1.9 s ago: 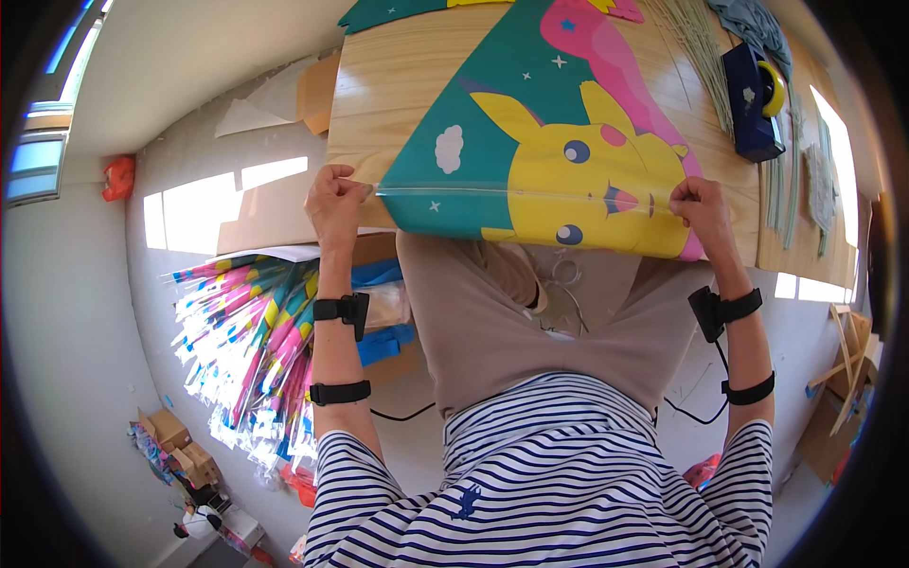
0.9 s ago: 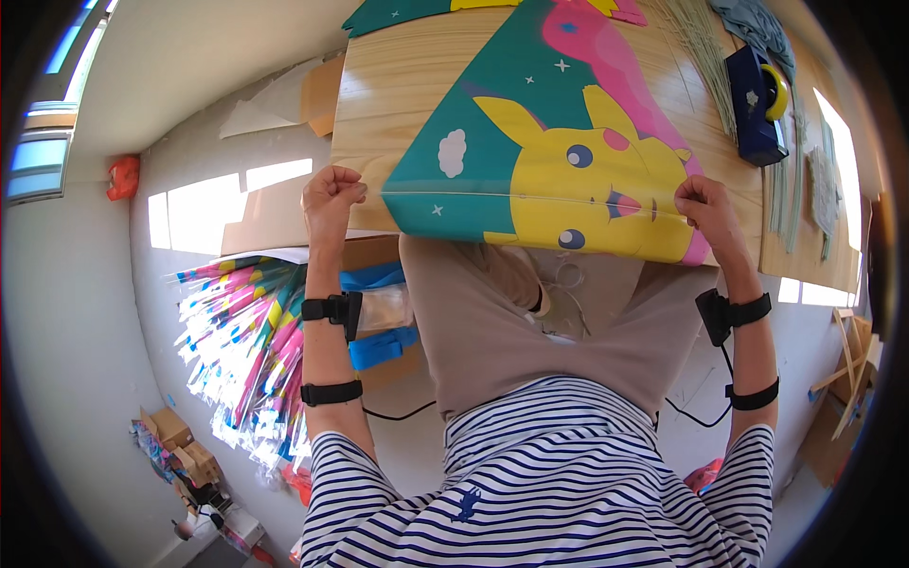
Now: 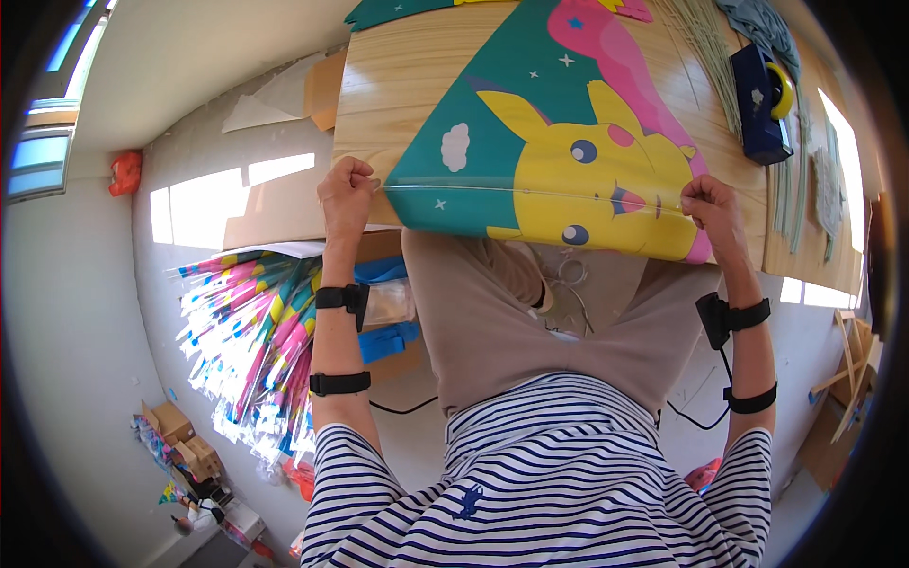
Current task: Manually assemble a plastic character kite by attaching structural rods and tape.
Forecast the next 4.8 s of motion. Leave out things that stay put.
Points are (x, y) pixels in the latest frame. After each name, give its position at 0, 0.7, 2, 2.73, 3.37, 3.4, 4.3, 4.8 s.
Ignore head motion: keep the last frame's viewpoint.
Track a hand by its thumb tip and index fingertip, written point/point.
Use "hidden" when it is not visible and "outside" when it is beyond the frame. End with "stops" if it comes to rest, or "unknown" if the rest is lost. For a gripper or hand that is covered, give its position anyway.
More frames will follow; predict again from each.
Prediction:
teal and pink Pikachu kite sheet: (554, 142) (554, 142) (554, 142) (554, 142) (554, 142) (554, 142) (566, 130) (577, 137)
long clear tape strip: (531, 193) (532, 191) (533, 192) (537, 191) (530, 189) (531, 190) (502, 190) (530, 196)
thin pale kite rod: (531, 192) (531, 192) (531, 192) (531, 192) (531, 192) (531, 192) (496, 187) (542, 197)
left hand: (372, 182)/(367, 174) (372, 184)/(365, 175) (358, 181)/(361, 173) (358, 180)/(361, 172) (367, 185)/(363, 174) (366, 186)/(362, 174) (388, 209)/(383, 187) (387, 207)/(387, 189)
right hand: (685, 200)/(686, 198) (680, 204)/(680, 203) (668, 206)/(670, 202) (672, 210)/(680, 211) (668, 207)/(669, 205) (668, 207)/(669, 205) (500, 180)/(499, 176) (400, 194)/(397, 188)

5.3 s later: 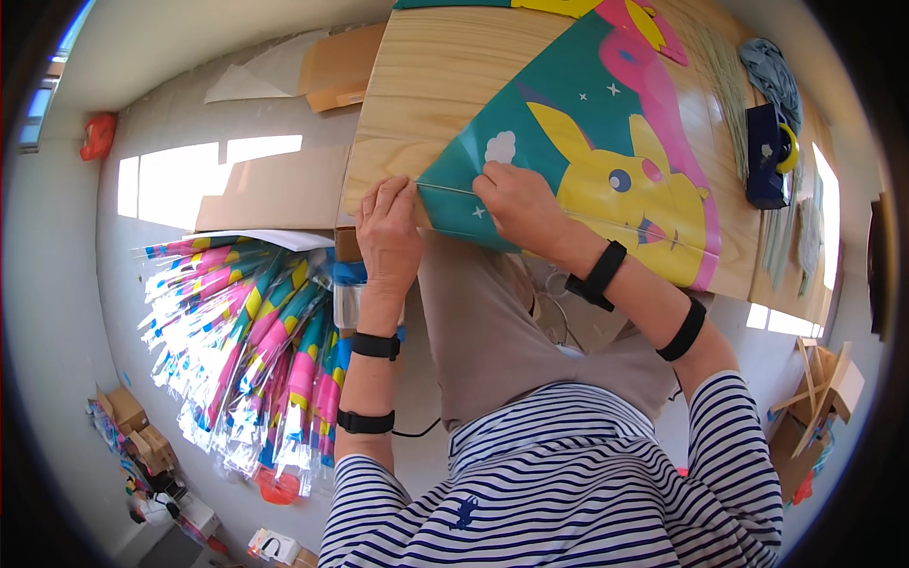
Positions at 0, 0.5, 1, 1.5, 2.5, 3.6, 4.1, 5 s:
long clear tape strip: (571, 220) (566, 214) (587, 217) (558, 210) (582, 218) (590, 219) (578, 217) (613, 223)
thin pale kite rod: (571, 220) (561, 213) (579, 216) (541, 207) (556, 212) (552, 208) (543, 205) (596, 218)
left hand: (409, 204)/(412, 186) (436, 183)/(436, 180) (436, 186)/(433, 181) (473, 188)/(472, 185) (480, 193)/(480, 188) unknown
right hand: (498, 201)/(493, 198) (482, 197)/(477, 190) (521, 210)/(518, 204) (583, 217)/(582, 214) (632, 243)/(635, 236) (673, 268)/(691, 238) (656, 277)/(676, 242) (561, 215)/(560, 209)

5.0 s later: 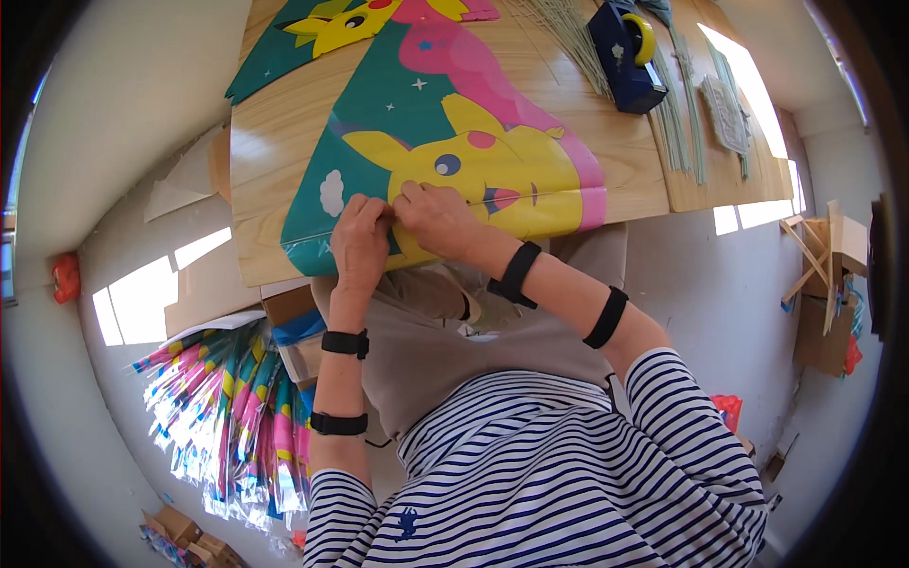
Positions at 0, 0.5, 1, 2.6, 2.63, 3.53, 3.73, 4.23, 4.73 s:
teal and pink Pikachu kite sheet: (440, 156) (453, 160) (452, 160) (420, 157) (419, 157) (396, 144) (391, 141) (367, 154) (362, 158)
long clear tape strip: (469, 203) (440, 209) (439, 207) (398, 215) (398, 215) hidden hidden hidden hidden
thin pale kite rod: (469, 203) (440, 209) (439, 207) (398, 215) (398, 215) (361, 224) (359, 225) (349, 223) (350, 234)
left hand: (387, 217)/(387, 217) (380, 220)/(380, 216) (379, 217)/(376, 215) (285, 253)/(281, 254) (288, 255)/(284, 257) (310, 257)/(312, 263) (308, 255)/(309, 261) (292, 248)/(294, 249) (275, 253)/(271, 250)
right hand: (415, 218)/(410, 213) (505, 208)/(500, 200) (554, 186)/(562, 178) (439, 204)/(434, 190) (419, 204)/(410, 189) (311, 208)/(307, 208) (312, 218)/(309, 214) (291, 231)/(289, 218) (294, 242)/(290, 231)

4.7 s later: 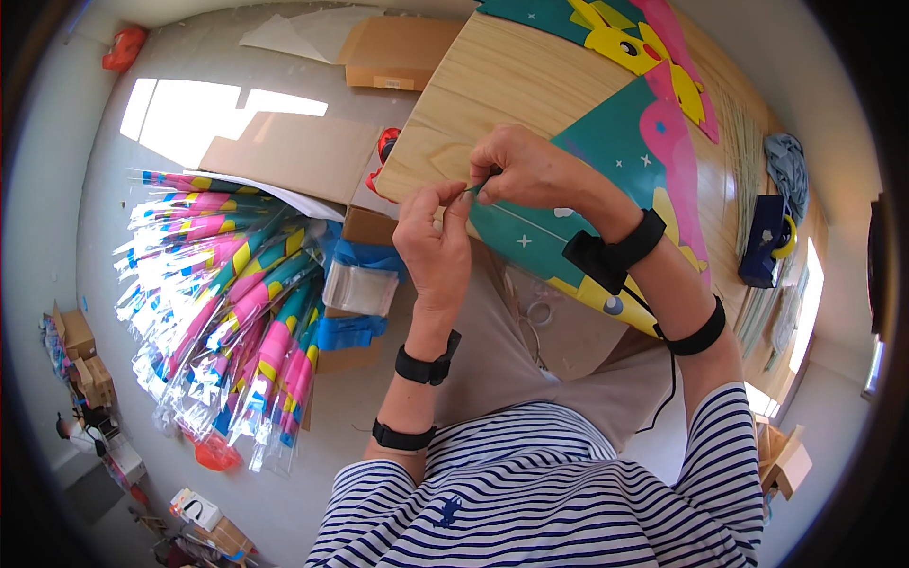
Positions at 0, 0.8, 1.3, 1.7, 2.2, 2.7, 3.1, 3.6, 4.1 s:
teal and pink Pikachu kite sheet: (622, 192) (618, 198) (630, 215) (677, 263) (804, 369) (658, 259) (537, 217) (601, 243) (592, 231)
thin pale kite rod: (557, 237) (552, 239) (561, 261) hidden hidden hidden hidden hidden hidden
left hand: (463, 194)/(458, 187) (463, 197)/(466, 198) (521, 259)/(525, 247) (662, 274)/(663, 245) (602, 207)/(557, 96) (581, 208)/(577, 193) (435, 109)/(425, 79) (573, 289)/(602, 237) (592, 274)/(612, 235)
right hand: (487, 198)/(486, 183) (467, 185)/(473, 178) (518, 183)/(534, 122) (641, 309)/(701, 272) (832, 329)/(836, 306) (730, 243)/(725, 231) (709, 268)/(716, 262) (656, 321)/(670, 307) (774, 268)/(768, 270)

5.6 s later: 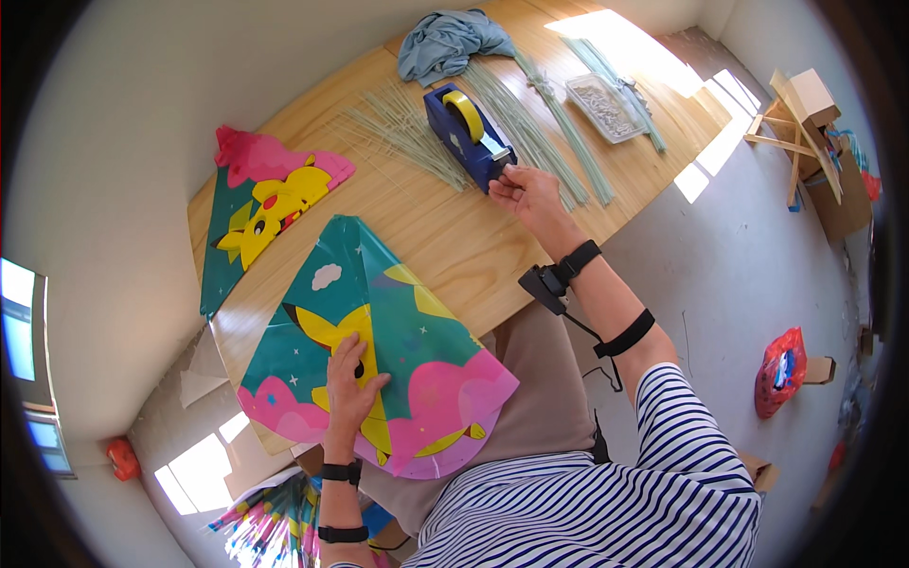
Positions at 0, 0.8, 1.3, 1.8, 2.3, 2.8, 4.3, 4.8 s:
teal and pink Pikachu kite sheet: (369, 348) (372, 349) (375, 356) (379, 360) (387, 346) (387, 346) (375, 338) (351, 312)
thin pale kite rod: hidden hidden hidden (379, 360) (385, 339) (385, 339) (373, 332) (351, 306)
short clear tape piece: (504, 165) (516, 175) (460, 300) (549, 226) (439, 339) (422, 258) (423, 259) (327, 171)
left hand: (383, 379)/(364, 346) (382, 379)/(370, 380) (385, 404)/(373, 394) (564, 308)/(566, 291) (318, 246)/(311, 240) (332, 236)/(326, 235) (334, 216)/(331, 212) (326, 198)/(327, 187)
right hand: (507, 165)/(507, 170) (512, 176)/(512, 181) (459, 290)/(462, 294) (556, 208)/(557, 207) (472, 347)/(468, 343) (435, 264)/(435, 262) (431, 259)/(433, 258) (339, 166)/(341, 160)

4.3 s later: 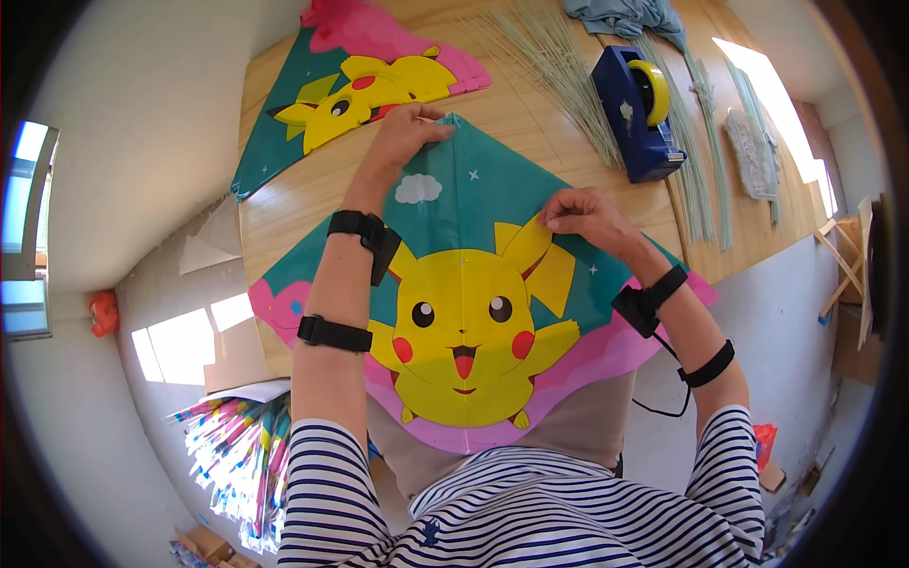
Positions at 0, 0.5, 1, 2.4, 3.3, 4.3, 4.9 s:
teal and pink Pikachu kite sheet: (462, 295) (471, 273) (471, 273) (474, 275) (474, 277) stops
thin pale kite rod: (462, 287) (473, 265) (475, 265) (479, 267) (482, 270) (474, 275) (475, 278)
short clear tape piece: (541, 220) (483, 75) (483, 83) (491, 91) (494, 95) (491, 98) (493, 105)
left hand: (449, 127)/(443, 121) (468, 107)/(471, 93) (474, 108)/(478, 89) (491, 101)/(491, 91) (494, 104)/(494, 94) (482, 104)/(481, 100) (484, 116)/(484, 115)
right hand: (550, 224)/(553, 224) (503, 77)/(509, 71) (493, 72)/(499, 72) (502, 76)/(500, 70) (507, 82)/(506, 70) (459, 21)/(490, 41) (507, 105)/(506, 96)

